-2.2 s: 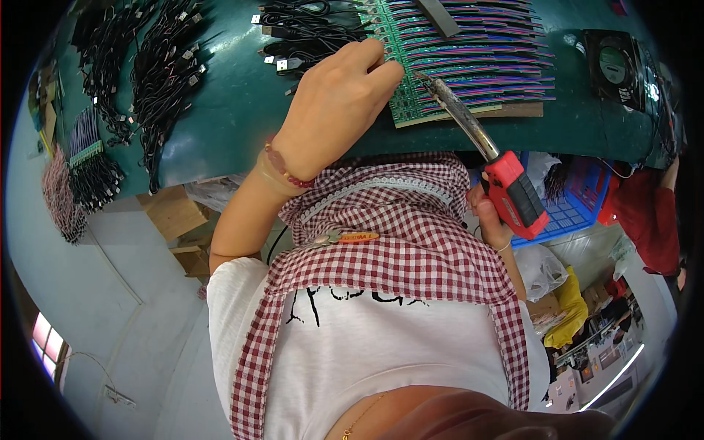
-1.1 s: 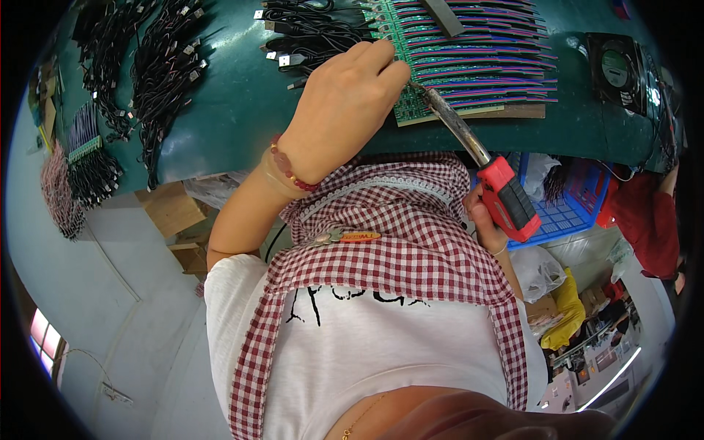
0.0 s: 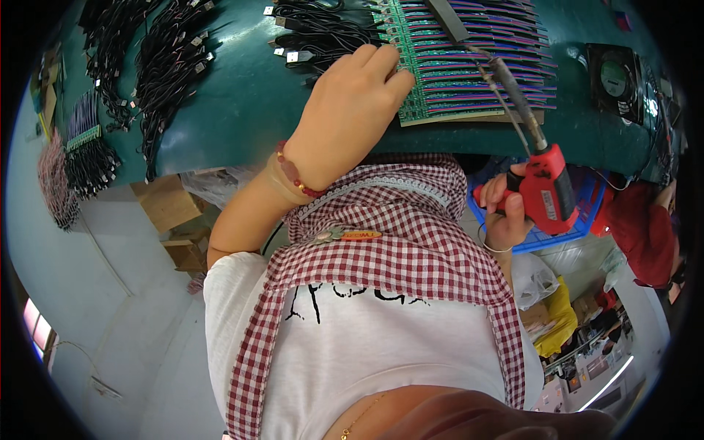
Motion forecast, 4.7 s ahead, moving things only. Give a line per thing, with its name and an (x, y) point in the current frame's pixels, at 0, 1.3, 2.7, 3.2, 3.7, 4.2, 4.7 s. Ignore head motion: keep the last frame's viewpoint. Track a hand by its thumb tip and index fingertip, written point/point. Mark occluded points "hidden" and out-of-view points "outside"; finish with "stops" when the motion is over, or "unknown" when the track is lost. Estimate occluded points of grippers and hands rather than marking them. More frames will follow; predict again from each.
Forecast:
red soldering gun: (542, 181) (561, 106) (528, 94) (516, 88) (534, 117) (521, 185) (498, 189)
black USB cable: hidden (322, 82) (404, 134) (429, 123) (409, 97) (320, 80) (314, 84)
left hand: (393, 93)/(396, 86) (344, 60)/(341, 53) (435, 134)/(423, 132) (418, 128)/(412, 123) (407, 105)/(407, 99) (405, 91)/(400, 86) (402, 91)/(398, 88)
right hand: (517, 198)/(515, 161) (500, 114)/(518, 83) (454, 127)/(480, 75) (455, 123)/(475, 85) (462, 131)/(491, 99) (489, 204)/(498, 175) (465, 206)/(473, 192)

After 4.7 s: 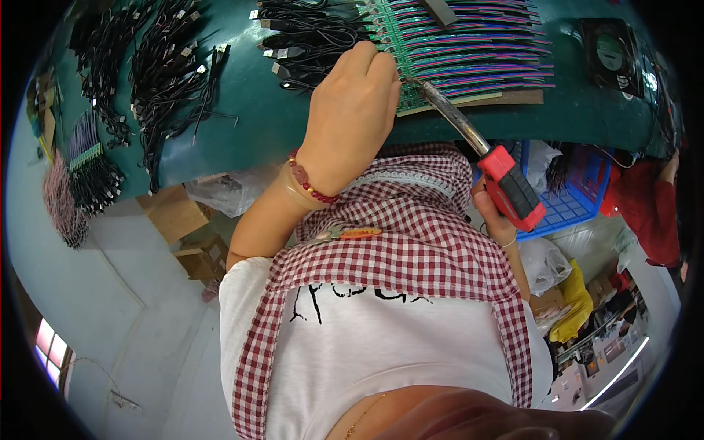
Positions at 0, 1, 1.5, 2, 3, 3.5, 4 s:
left hand: (393, 82)/(388, 79) (393, 83)/(388, 82) (395, 83)/(388, 82) (394, 82)/(386, 80) (394, 76)/(391, 71) (395, 77)/(390, 68) (396, 76)/(394, 66)

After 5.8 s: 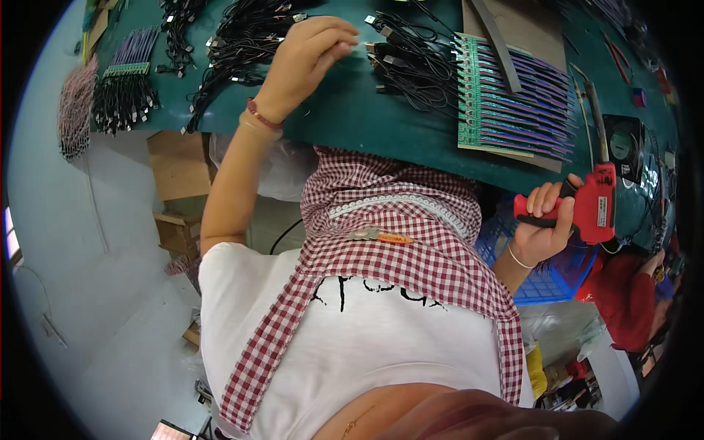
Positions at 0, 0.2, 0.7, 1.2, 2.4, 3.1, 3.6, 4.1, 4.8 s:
red soldering gun: (594, 198) (596, 194) (557, 133) (545, 140) (554, 157) (565, 184) (520, 234) (512, 241) (514, 244)
black USB cable: (328, 46) (414, 36) (466, 129) (488, 148) (477, 160) (455, 126) (390, 114) (390, 114) (388, 125)
left hand: (348, 49)/(355, 38) (418, 44)/(413, 30) (477, 135)/(470, 135) (478, 146)/(478, 143) (488, 169)/(484, 162) (459, 132)/(462, 124) (454, 134)/(456, 127) (457, 133)/(458, 126) (459, 132)/(457, 126)
right hand: (572, 202)/(573, 173) (565, 192)/(571, 162) (501, 139)/(520, 114) (502, 154)/(511, 142) (498, 162)/(521, 131) (526, 184)/(536, 162) (495, 249)/(501, 226) (479, 249)/(487, 238) (481, 251)/(488, 240)

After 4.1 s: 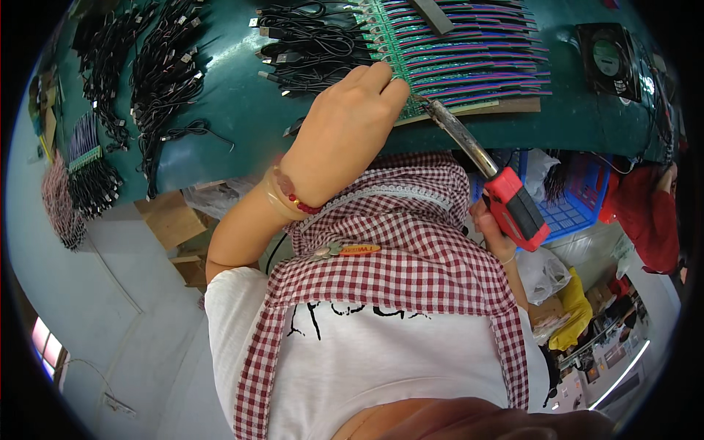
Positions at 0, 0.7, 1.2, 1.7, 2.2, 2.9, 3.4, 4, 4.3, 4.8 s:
red soldering gun: (507, 198) (509, 201) (506, 201) (506, 204) (517, 207) (577, 187) (594, 155) (497, 82) (524, 84) (523, 110)
black USB cable: (189, 130) (189, 130) (189, 130) (189, 130) (189, 130) (189, 130) (257, 112) (385, 138) (392, 128) (408, 145)
left hand: (393, 107)/(392, 98) (396, 104)/(389, 99) (396, 104)/(391, 97) (394, 103)/(392, 94) (396, 102)/(391, 95) (333, 111)/(346, 90) (257, 118)/(258, 112) (409, 137)/(407, 125) (423, 129)/(409, 124) (424, 147)/(418, 137)
right hand: (471, 216)/(478, 202) (473, 219)/(478, 204) (472, 219)/(477, 206) (471, 222)/(476, 208) (478, 221)/(482, 203) (549, 190)/(548, 155) (555, 157)/(556, 116) (434, 124)/(447, 84) (457, 118)/(475, 70) (447, 143)/(465, 88)

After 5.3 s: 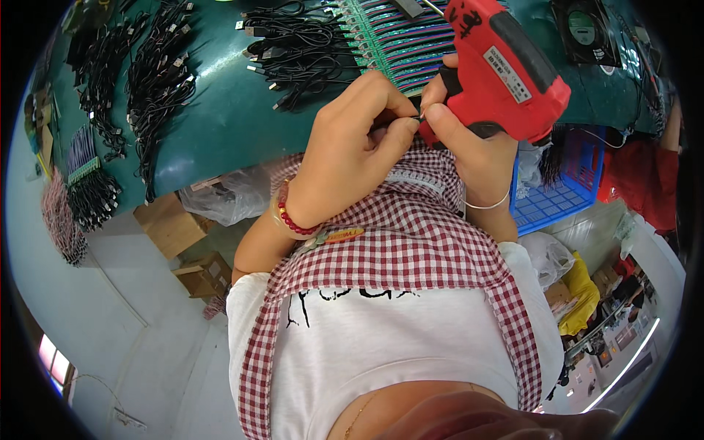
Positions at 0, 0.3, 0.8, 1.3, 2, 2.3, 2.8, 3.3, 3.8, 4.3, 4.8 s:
red soldering gun: (499, 71) (488, 61) (488, 61) (519, 99) (503, 174) (496, 176) (498, 177) (496, 176) (503, 180) (499, 183) (497, 185)
black USB cable: (387, 120) (400, 104) (386, 115) (282, 100) (280, 98) (277, 93) (279, 87) stops
left hand: (404, 126)/(400, 117) (391, 113)/(388, 108) (389, 121)/(386, 113) (372, 98)/(372, 93) (375, 94)/(373, 90) (369, 100)/(372, 89) (374, 95)/(373, 87) stops
right hand: (426, 111)/(443, 57) (426, 99)/(445, 57) (430, 108)/(438, 67) (465, 120)/(477, 90) (468, 195)/(475, 182) (463, 199)/(469, 183) (463, 198)/(470, 182) (461, 199)/(467, 185) (470, 202)/(474, 177) (471, 203)/(474, 176) (465, 205)/(468, 190)

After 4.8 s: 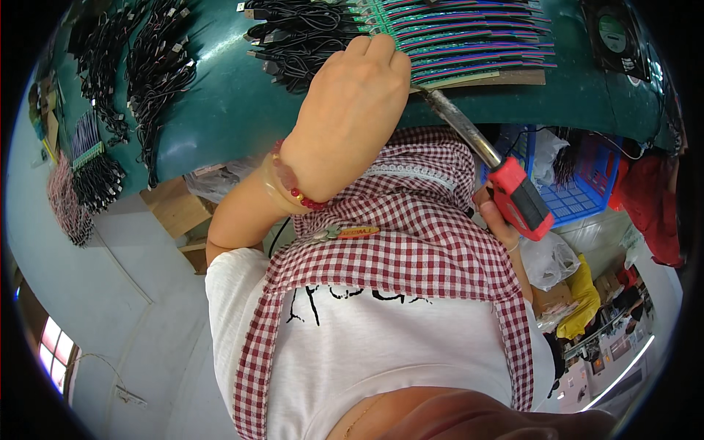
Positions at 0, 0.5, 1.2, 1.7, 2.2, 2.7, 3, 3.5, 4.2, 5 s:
red soldering gun: (512, 187) (514, 186) (619, 205) (630, 85) (650, 98) stops
left hand: (393, 83)/(389, 77) (396, 84)/(390, 79) (381, 90)/(379, 87) (378, 86)/(371, 83) outside outside outside outside (381, 12)/outside (372, 1)/outside
right hand: (477, 205)/(482, 189) (476, 205)/(483, 190) (615, 204)/(614, 178) (642, 81)/(634, 73) (624, 26)/(616, 23) outside outside outside (393, 25)/outside (391, 31)/outside

